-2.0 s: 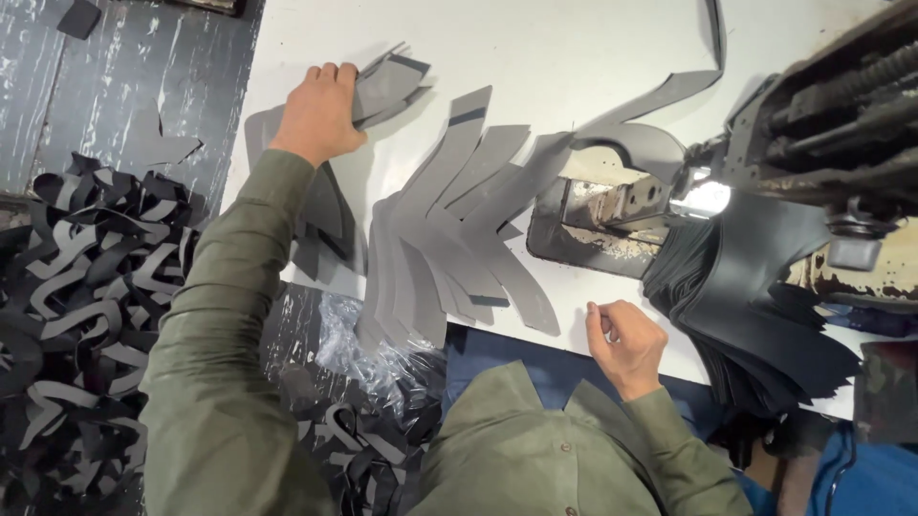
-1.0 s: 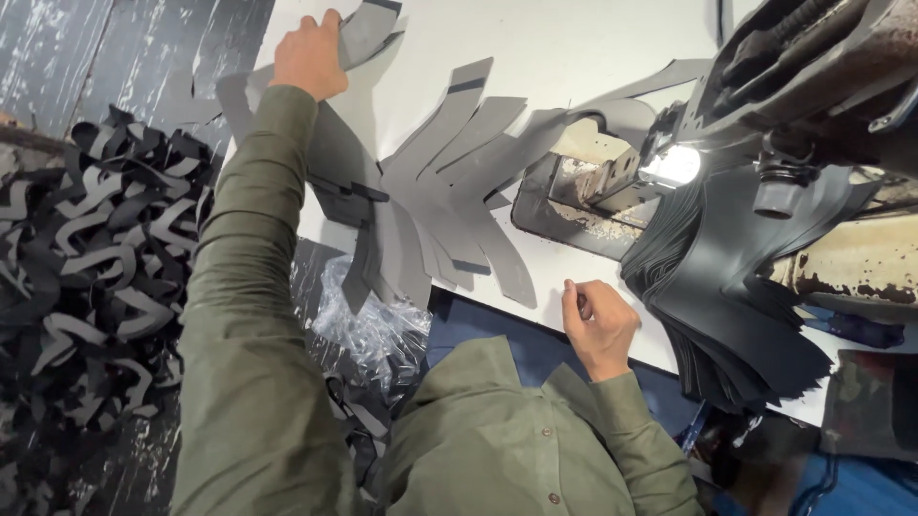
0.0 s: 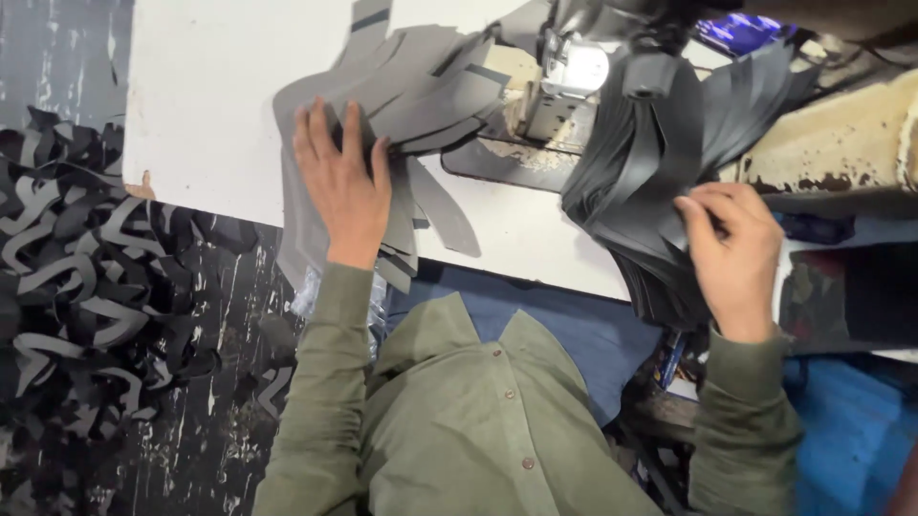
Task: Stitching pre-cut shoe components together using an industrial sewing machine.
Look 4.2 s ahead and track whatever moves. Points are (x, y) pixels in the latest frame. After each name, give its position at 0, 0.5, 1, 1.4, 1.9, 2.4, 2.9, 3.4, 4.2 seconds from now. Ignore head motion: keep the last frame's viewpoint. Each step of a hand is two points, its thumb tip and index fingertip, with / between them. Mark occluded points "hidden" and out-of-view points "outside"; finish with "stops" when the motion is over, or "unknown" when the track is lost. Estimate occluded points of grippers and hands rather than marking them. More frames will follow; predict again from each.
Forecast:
gray V-shaped fabric piece: hidden (370, 153) (505, 139) (504, 202) (517, 203) (511, 176) (511, 154) (545, 136) (579, 56)
black V-shaped leather piece: (663, 201) (591, 219) (486, 254) (470, 298) (481, 251) (462, 231) (444, 211) (487, 212) (514, 128)
left hand: (386, 146)/(344, 104) (341, 157)/(339, 141) (464, 197)/(479, 187) (497, 125)/(545, 130) (521, 126)/(550, 93) (536, 109)/(552, 80) (546, 96)/(556, 36) (567, 109)/(566, 46) (553, 137)/(544, 90)
right hand: (686, 209)/(697, 209) (602, 237)/(598, 228) (511, 218)/(502, 207) (525, 289)/(514, 282) (522, 294)/(511, 292) (475, 253)/(477, 258) (499, 229)/(492, 228) (540, 208)/(535, 202) (609, 120)/(627, 118)

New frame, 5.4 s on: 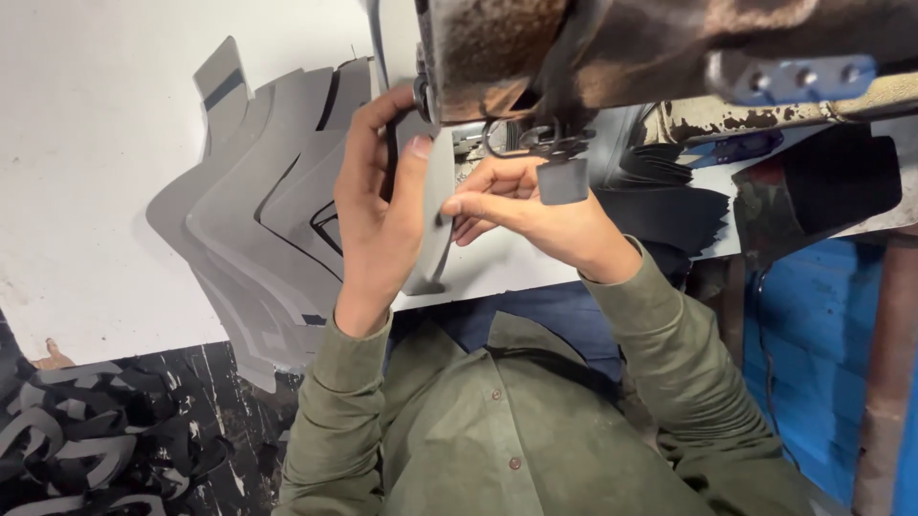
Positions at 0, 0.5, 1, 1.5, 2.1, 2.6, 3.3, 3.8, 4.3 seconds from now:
gray V-shaped fabric piece: (438, 151) (410, 101) (381, 54) (351, 97) stops
gray V-shaped fabric piece: hidden hidden hidden (245, 221) (276, 232) (380, 232) (429, 287) (425, 268) (409, 280)
black V-shaped leather piece: hidden hidden hidden (592, 198) (487, 215) (397, 310) (402, 357) (390, 344) (377, 332)
left hand: (417, 141)/(410, 101) (430, 164)/(421, 119) (411, 94)/(405, 84) (230, 223)/(193, 220) (262, 259)/(239, 228) (358, 276)/(349, 264) (403, 225)/(412, 163) (411, 196)/(425, 157) (427, 185)/(411, 129)
right hand: (463, 202)/(451, 209) (471, 161)/(457, 162) (514, 178)/(503, 162) (632, 189)/(634, 187) (509, 238)/(507, 226) (405, 285)/(405, 276) (451, 331)/(454, 326) (426, 320)/(427, 318) (436, 306)/(433, 299)

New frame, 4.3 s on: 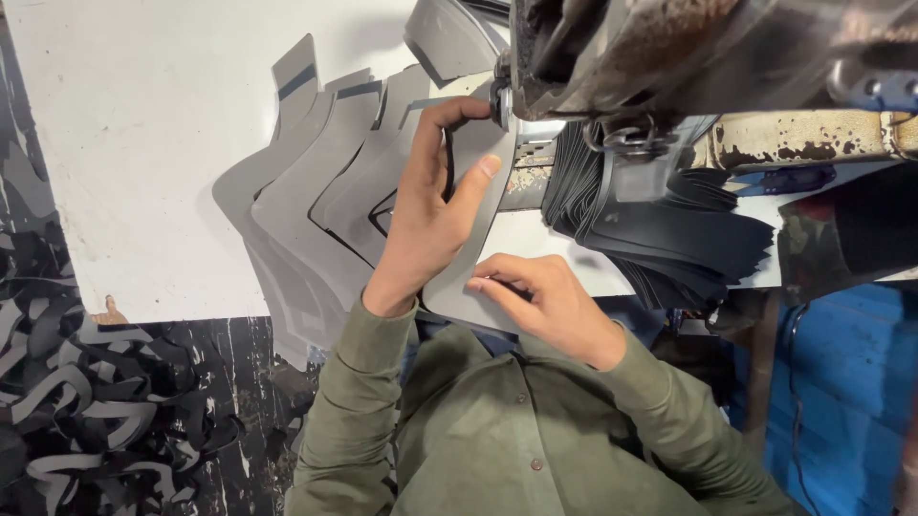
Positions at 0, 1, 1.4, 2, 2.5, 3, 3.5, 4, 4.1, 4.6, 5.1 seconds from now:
gray V-shaped fabric piece: (459, 258) (487, 171) (501, 140) (489, 148) (478, 103) (485, 40) (327, 45) (357, 113) stops
black V-shaped leather piece: (425, 304) (462, 207) (465, 147) (461, 77) (455, 89) (457, 83) (314, 78) hidden hidden hidden hidden
gray V-shaped fabric piece: hidden hidden hidden hidden hidden hidden hidden (295, 186) (296, 190) (431, 212) (482, 313)
black V-shaped leather piece: hidden hidden hidden hidden hidden hidden (642, 218) (568, 231) (556, 225) (442, 275) (458, 320)
left hand: (489, 167)/(482, 113) (501, 203)/(486, 162) (488, 140)/(480, 105) (478, 139)/(481, 106) (481, 170)/(478, 132) (482, 82)/(484, 58) (356, 99)/(246, 55) (308, 205)/(270, 185) (305, 207)/(271, 188) (395, 279)/(400, 263) (434, 208)/(469, 184)
right hand: (480, 288)/(475, 282) (544, 178)/(544, 165) (564, 158)/(580, 150) (516, 194)/(504, 197) (521, 167)/(505, 171) (566, 169)/(549, 164) (667, 202)/(685, 194) (589, 249)/(585, 235) (565, 251)/(560, 242) (458, 282)/(460, 272) (514, 349)/(512, 343)

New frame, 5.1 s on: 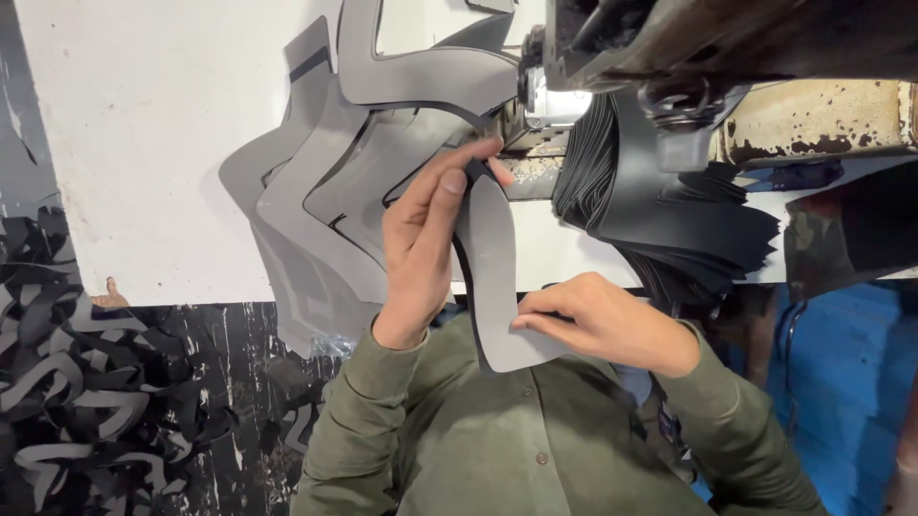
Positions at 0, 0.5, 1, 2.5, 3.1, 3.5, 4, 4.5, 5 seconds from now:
gray V-shaped fabric piece: (495, 287) (492, 249) (498, 271) (483, 230) (514, 181) (511, 129) (531, 122) (514, 103) (507, 45)
black V-shaped leather piece: (470, 294) (471, 311) (467, 165) (450, 273) (478, 157) (481, 163) (525, 231) (504, 218) (487, 109)
left hand: (453, 175)/(487, 154) (477, 257)/(492, 244) (473, 182)/(504, 152) (519, 128)/(509, 81) (518, 137)/(502, 84) (522, 159)/(500, 118) (518, 87)/(514, 45) (515, 114)/(509, 77) (513, 116)/(508, 78)
right hand: (523, 327)/(520, 322) (517, 307)/(523, 295) (522, 316)/(520, 310) (506, 256)/(500, 252) (549, 187)/(544, 177) (580, 134)/(595, 121) (558, 167)/(546, 165) (536, 177)/(522, 177) (547, 133)/(535, 134)

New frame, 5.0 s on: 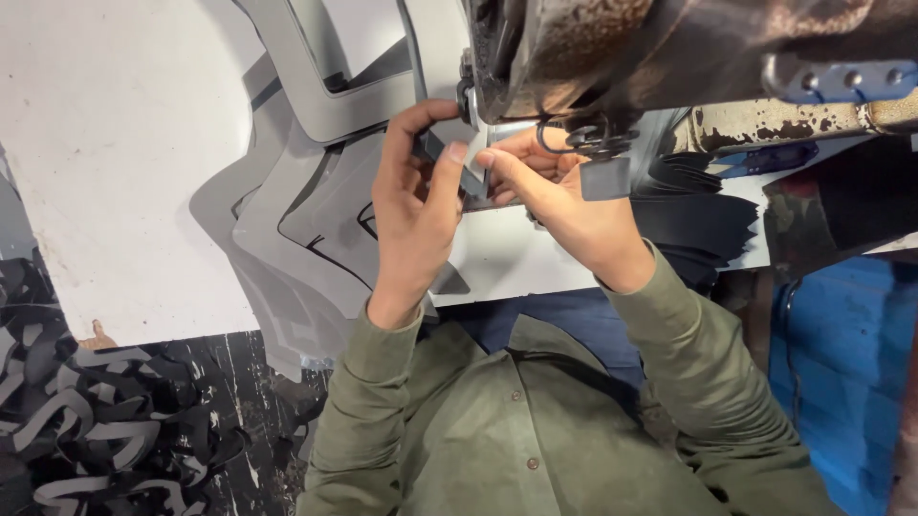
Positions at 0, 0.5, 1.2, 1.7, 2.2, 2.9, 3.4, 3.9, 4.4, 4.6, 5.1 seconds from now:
gray V-shaped fabric piece: (445, 79) (419, 61) hidden hidden hidden hidden hidden hidden hidden hidden hidden
black V-shaped leather piece: (433, 143) (421, 106) hidden hidden hidden hidden hidden hidden hidden hidden hidden
gray V-shaped fabric piece: hidden hidden (389, 247) (443, 297) (462, 280) (442, 271) (445, 266) (454, 185) (462, 156) (472, 156) (456, 144)
black V-shaped leather piece: hidden hidden (423, 281) (424, 334) (422, 334) (419, 334) (421, 308) (430, 214) (434, 184) (472, 202) (470, 248)
left hand: (459, 148)/(450, 111) (423, 136)/(389, 78) (333, 297)/(339, 286) (385, 218)/(438, 207) (442, 222)/(445, 165) (450, 166)/(449, 140) (464, 177)/(446, 133) (466, 195)/(447, 158) (468, 173)/(447, 135) (444, 136)/(441, 104) (453, 162)/(445, 125)
right hand: (497, 161)/(487, 161) (606, 206)/(637, 176) (454, 281)/(450, 274) (481, 348)/(483, 340) (475, 336)/(472, 330) (456, 305)/(453, 300) (478, 282)/(467, 275) (501, 216)/(498, 201) (547, 166)/(544, 145) (518, 190)/(529, 180) (490, 212)/(477, 211)

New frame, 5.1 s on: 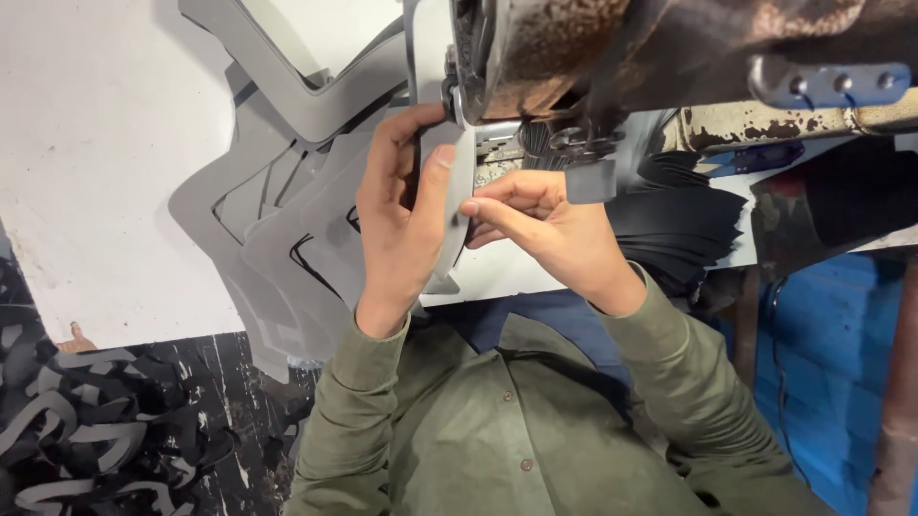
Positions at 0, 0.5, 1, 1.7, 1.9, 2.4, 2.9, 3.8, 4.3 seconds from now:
gray V-shaped fabric piece: (448, 136) (431, 96) (401, 64) (408, 80) (408, 80) (408, 80) (408, 80) hidden hidden
black V-shaped leather piece: (462, 244) (471, 190) (399, 116) hidden hidden hidden hidden hidden hidden
gray V-shaped fabric piece: hidden hidden hidden (257, 259) (401, 226) (454, 300) (448, 276) (449, 243) (451, 183)
black V-shaped leather piece: hidden hidden (618, 216) (461, 227) (400, 289) (431, 309) (427, 271) (420, 200) (426, 226)
left hand: (444, 154)/(436, 116) (446, 166)/(438, 127) (434, 117)/(421, 87) (244, 281)/(247, 271) (366, 281)/(374, 274) (425, 234)/(454, 192) (443, 200)/(447, 160) (454, 162)/(434, 123) (466, 222)/(448, 184)
right hand: (483, 207)/(469, 205) (487, 168)/(475, 170) (613, 208)/(635, 183) (481, 247)/(479, 246) (417, 283)/(408, 272) (487, 347)/(478, 342) (439, 323)/(446, 322) (479, 265)/(473, 261) (496, 196)/(500, 190)

